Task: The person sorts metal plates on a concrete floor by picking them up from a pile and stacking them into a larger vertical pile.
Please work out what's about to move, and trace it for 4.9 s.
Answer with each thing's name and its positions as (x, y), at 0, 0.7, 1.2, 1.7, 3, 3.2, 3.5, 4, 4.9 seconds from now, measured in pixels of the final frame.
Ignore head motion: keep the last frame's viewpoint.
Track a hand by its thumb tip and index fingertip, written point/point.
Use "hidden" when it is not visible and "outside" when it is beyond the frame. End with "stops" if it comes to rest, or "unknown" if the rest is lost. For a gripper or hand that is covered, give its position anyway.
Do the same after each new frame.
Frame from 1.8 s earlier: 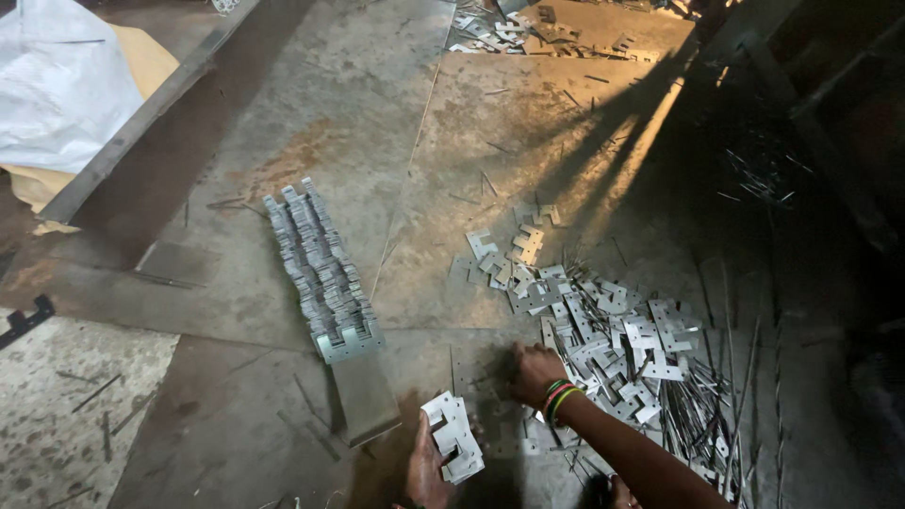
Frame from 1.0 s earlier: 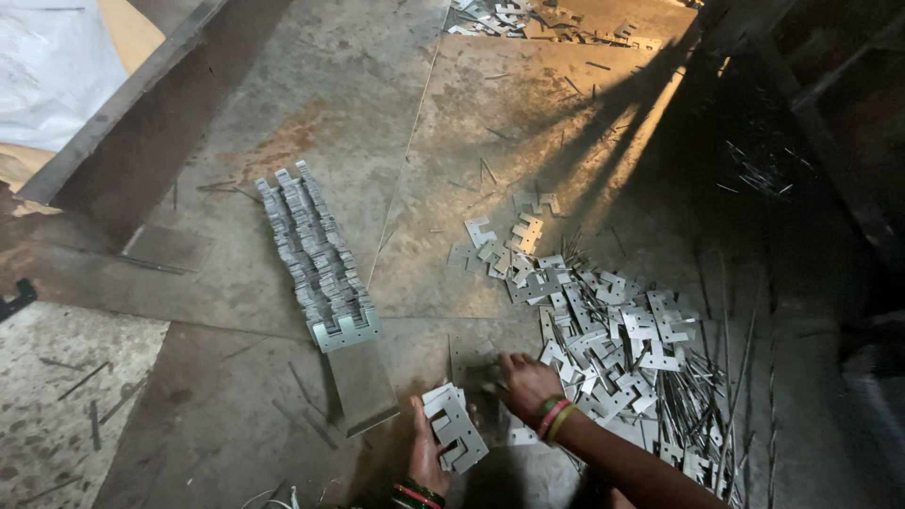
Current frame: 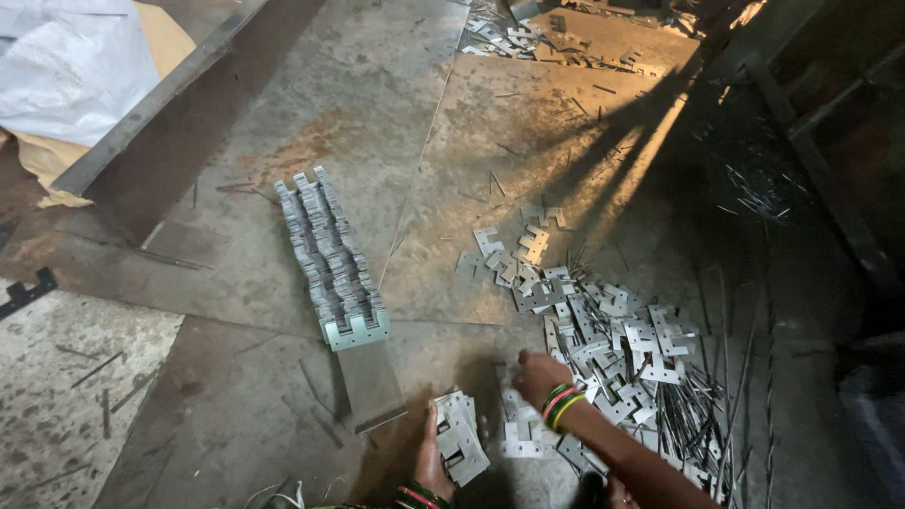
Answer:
small stack of E-shaped metal plates: (460, 438) (467, 444) (458, 430) (465, 433) (481, 422) (476, 423) (474, 426) (478, 419) (483, 425)
left hand: (429, 404)/(465, 402) (431, 407)/(466, 406) (423, 394)/(460, 394) (435, 397)/(471, 404) (452, 391)/(479, 386) (442, 390)/(485, 399) (443, 390)/(476, 394) (454, 395)/(478, 399) (445, 388)/(481, 399)
right hand: (511, 378)/(520, 360) (514, 402)/(497, 378) (524, 456)/(511, 428) (548, 397)/(531, 374) (582, 375)/(578, 346) (584, 354)/(577, 337) (562, 331)/(555, 304) (564, 361)/(572, 347) (554, 387)/(558, 369)

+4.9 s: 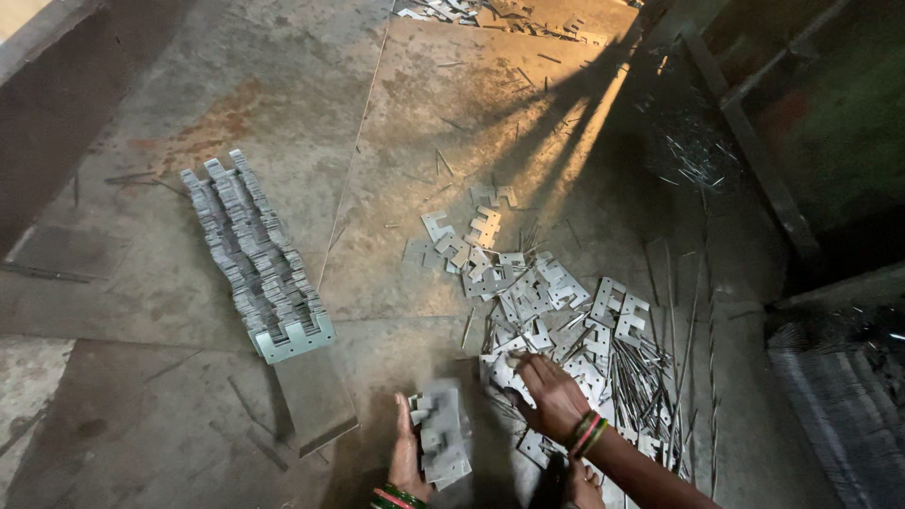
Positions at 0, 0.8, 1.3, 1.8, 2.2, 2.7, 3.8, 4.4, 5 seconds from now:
E-shaped metal plate: (506, 372) (500, 368) (471, 415) hidden hidden hidden hidden hidden hidden
E-shaped metal plate: hidden hidden hidden (515, 369) (459, 416) (444, 431) hidden hidden hidden
left hand: (397, 401)/(437, 406) (400, 402)/(453, 405) (403, 406)/(435, 398) (419, 408)/(451, 418) (417, 410)/(433, 407) (426, 407)/(444, 406) (430, 419)/(439, 411) (411, 415)/(438, 414) (416, 417)/(442, 419)
right hand: (515, 392)/(519, 372) (511, 388)/(503, 366) (497, 390)/(498, 365) (531, 368)/(518, 346) (500, 386)/(503, 366) (505, 385)/(503, 372) (534, 388)/(534, 377) (512, 383)/(509, 355) (502, 425)/(486, 419)

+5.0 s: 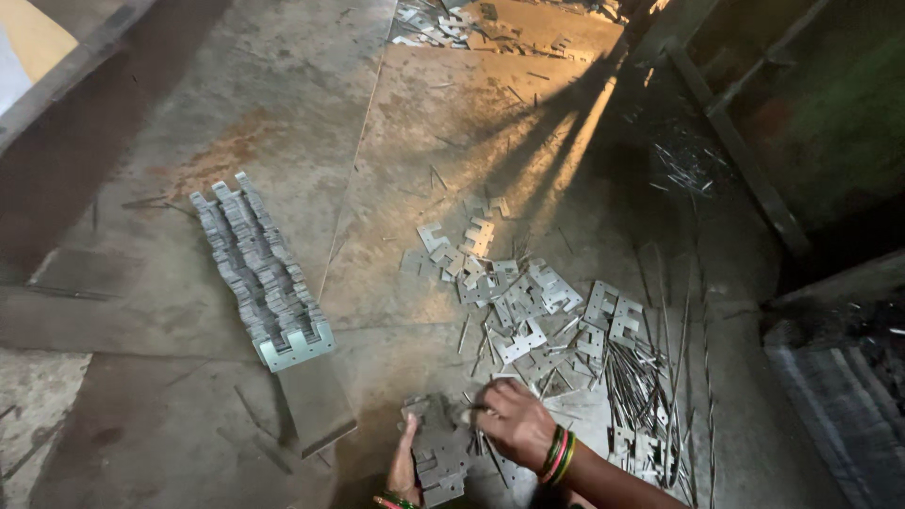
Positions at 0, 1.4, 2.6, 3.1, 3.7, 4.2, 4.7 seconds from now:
small stack of E-shaped metal plates: (438, 450) (438, 451) (419, 447) (427, 434) (417, 434) (427, 437) (427, 438)
left hand: (413, 420)/(438, 422) (432, 434)/(441, 430) (406, 424)/(422, 418) (428, 423)/(441, 416) (419, 427)/(428, 417) (417, 429)/(428, 418) (422, 423)/(427, 418)
right hand: (492, 421)/(476, 416) (506, 388)/(511, 374) (457, 408)/(451, 360) (573, 368)/(565, 338) (512, 320)/(506, 288) (500, 353)/(485, 334) (512, 379)/(502, 345)

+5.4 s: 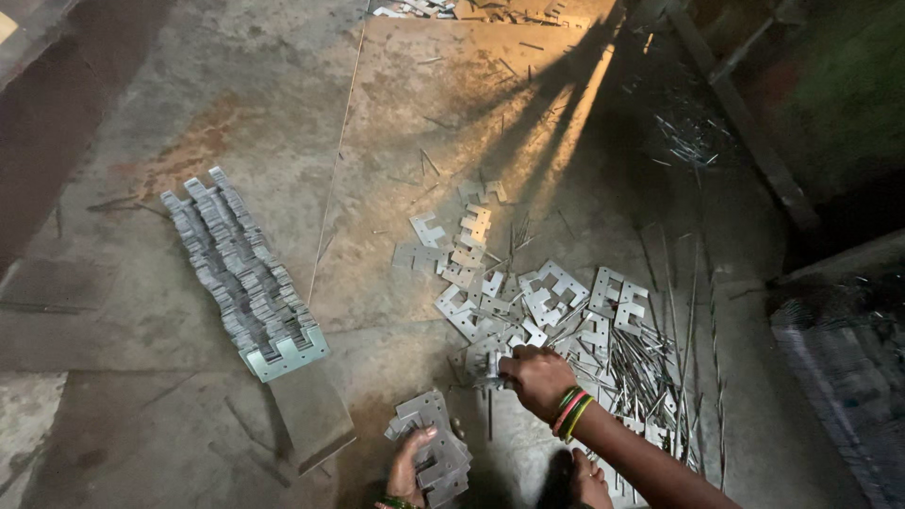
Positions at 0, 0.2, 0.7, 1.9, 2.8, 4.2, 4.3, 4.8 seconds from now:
small stack of E-shaped metal plates: (431, 448) (432, 451) (434, 448) (432, 445) (427, 443) (419, 448) (421, 452) (512, 428)
E-shaped metal plate: (488, 363) (485, 363) (477, 364) (476, 387) hidden hidden hidden hidden
left hand: (425, 434)/(434, 429) (430, 434)/(450, 427) (418, 421)/(436, 419) (427, 437)/(437, 427) (420, 433)/(427, 423) (425, 420)/(428, 420) (422, 437)/(430, 425) (515, 407)/(508, 390)
right hand: (513, 375)/(507, 372) (515, 377)/(505, 372) (503, 387)/(493, 358) (492, 398)/(492, 389) (489, 327)/(472, 299) (528, 441)/(512, 426) (559, 448)/(553, 432) (511, 431)/(507, 376)

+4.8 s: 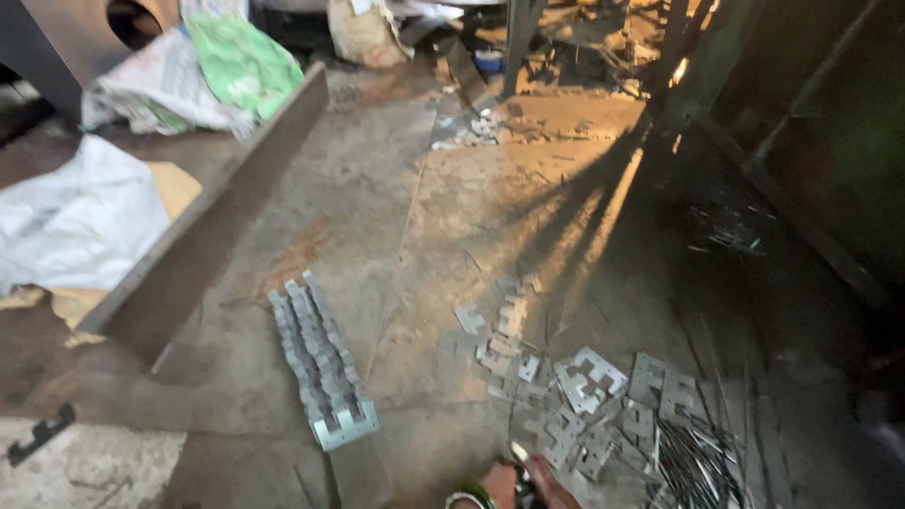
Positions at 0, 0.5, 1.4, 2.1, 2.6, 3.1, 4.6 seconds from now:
left hand: (530, 471)/(524, 454) (544, 433)/(521, 424) (469, 432)/(473, 409) (460, 448)/(485, 421) (469, 448)/(478, 424) (469, 448)/(485, 427) (510, 500)/(504, 453)
right hand: (518, 491)/(515, 435) (509, 458)/(510, 406) (524, 474)/(526, 425) (547, 502)/(548, 426) outside/(545, 447) outside/(546, 450) outside/(531, 505)

